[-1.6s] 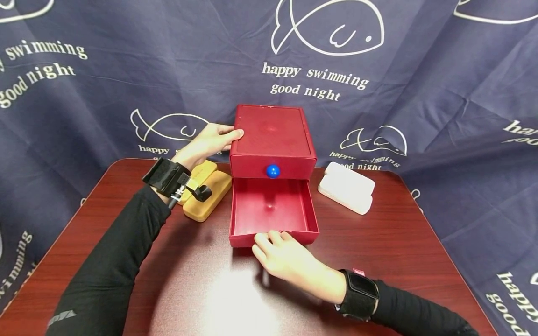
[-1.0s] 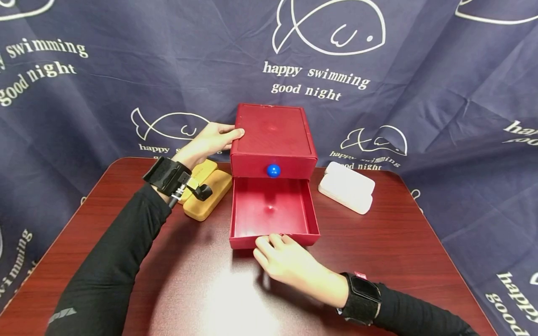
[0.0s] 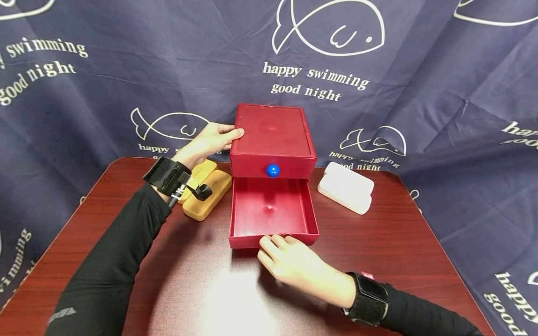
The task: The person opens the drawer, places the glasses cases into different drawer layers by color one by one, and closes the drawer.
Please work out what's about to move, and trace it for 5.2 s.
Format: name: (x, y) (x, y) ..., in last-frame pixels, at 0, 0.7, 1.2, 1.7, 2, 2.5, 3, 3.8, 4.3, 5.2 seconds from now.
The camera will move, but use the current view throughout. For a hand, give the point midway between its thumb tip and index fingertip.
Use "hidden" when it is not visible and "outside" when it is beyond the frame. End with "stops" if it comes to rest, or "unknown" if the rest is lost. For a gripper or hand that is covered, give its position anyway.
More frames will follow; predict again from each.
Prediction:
right hand: (266, 258) (278, 234) (335, 170) (343, 176) (342, 186) (343, 194) (343, 194) (338, 200) (335, 199) (332, 197)

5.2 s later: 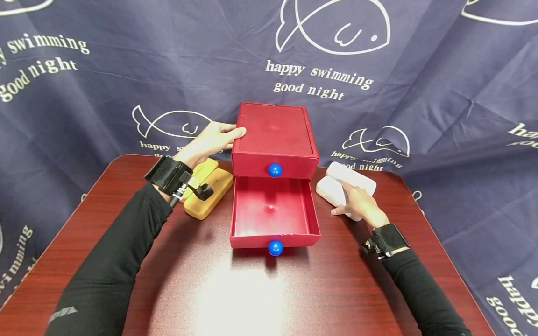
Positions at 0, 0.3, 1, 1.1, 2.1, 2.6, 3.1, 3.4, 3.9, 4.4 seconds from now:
white glasses case: (337, 195) (338, 195) (339, 200) (339, 200) (349, 166) (313, 185) (289, 201) (286, 205) (279, 204) (273, 205)
right hand: (334, 198) (335, 198) (341, 203) (341, 202) (352, 174) (318, 193) (297, 205) (294, 211) (287, 210) (280, 211)

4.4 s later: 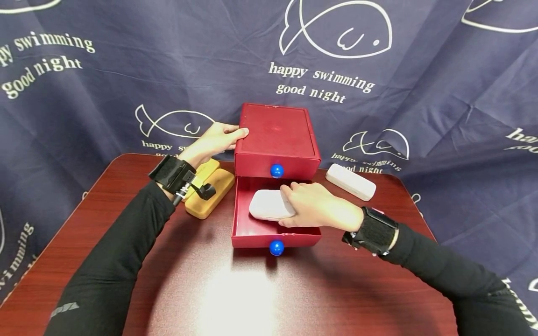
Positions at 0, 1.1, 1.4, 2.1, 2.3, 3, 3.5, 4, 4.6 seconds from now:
white glasses case: (276, 205) (267, 201) (266, 199) (265, 196) (265, 195) (265, 195) (270, 195) stops
right hand: (282, 211) (269, 201) (267, 201) (266, 198) (266, 196) (271, 195) (292, 200) (320, 184) (350, 167)

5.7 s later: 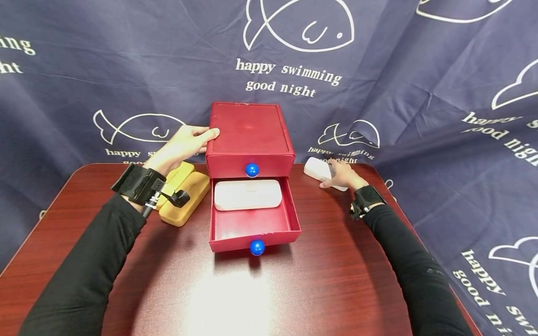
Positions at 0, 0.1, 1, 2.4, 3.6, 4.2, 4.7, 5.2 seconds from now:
white glasses case: (324, 174) (324, 174) (323, 173) (321, 176) (330, 180) (329, 160) (299, 180) (273, 200)
right hand: (324, 173) (323, 174) (324, 174) (322, 176) (332, 180) (334, 167) (306, 188) (279, 203)

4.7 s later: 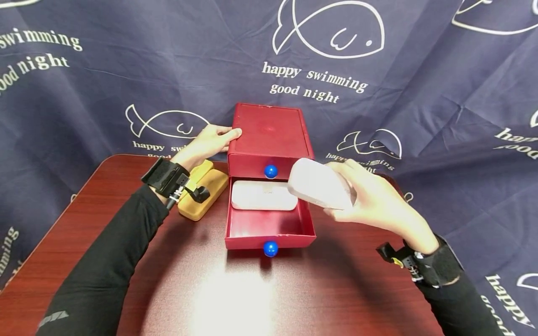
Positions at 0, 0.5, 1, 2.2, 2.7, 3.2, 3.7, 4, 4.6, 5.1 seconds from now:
white glasses case: (321, 184) (293, 201) (286, 212) (280, 216) (276, 217) (271, 217) (268, 217) stops
right hand: (325, 192) (297, 206) (292, 215) (285, 217) (280, 217) (272, 216) (267, 215) stops

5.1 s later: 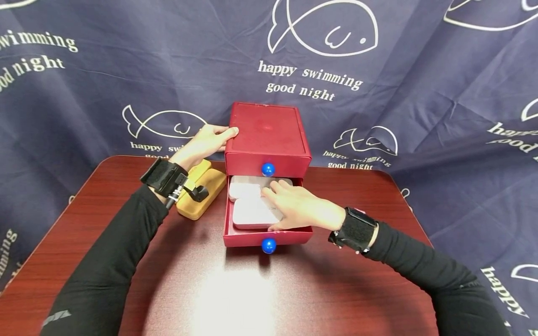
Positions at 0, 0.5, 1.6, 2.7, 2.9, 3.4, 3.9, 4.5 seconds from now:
right hand: (263, 215) (264, 214) (261, 215) (264, 212) (257, 219) (256, 255) (262, 256) (259, 249)

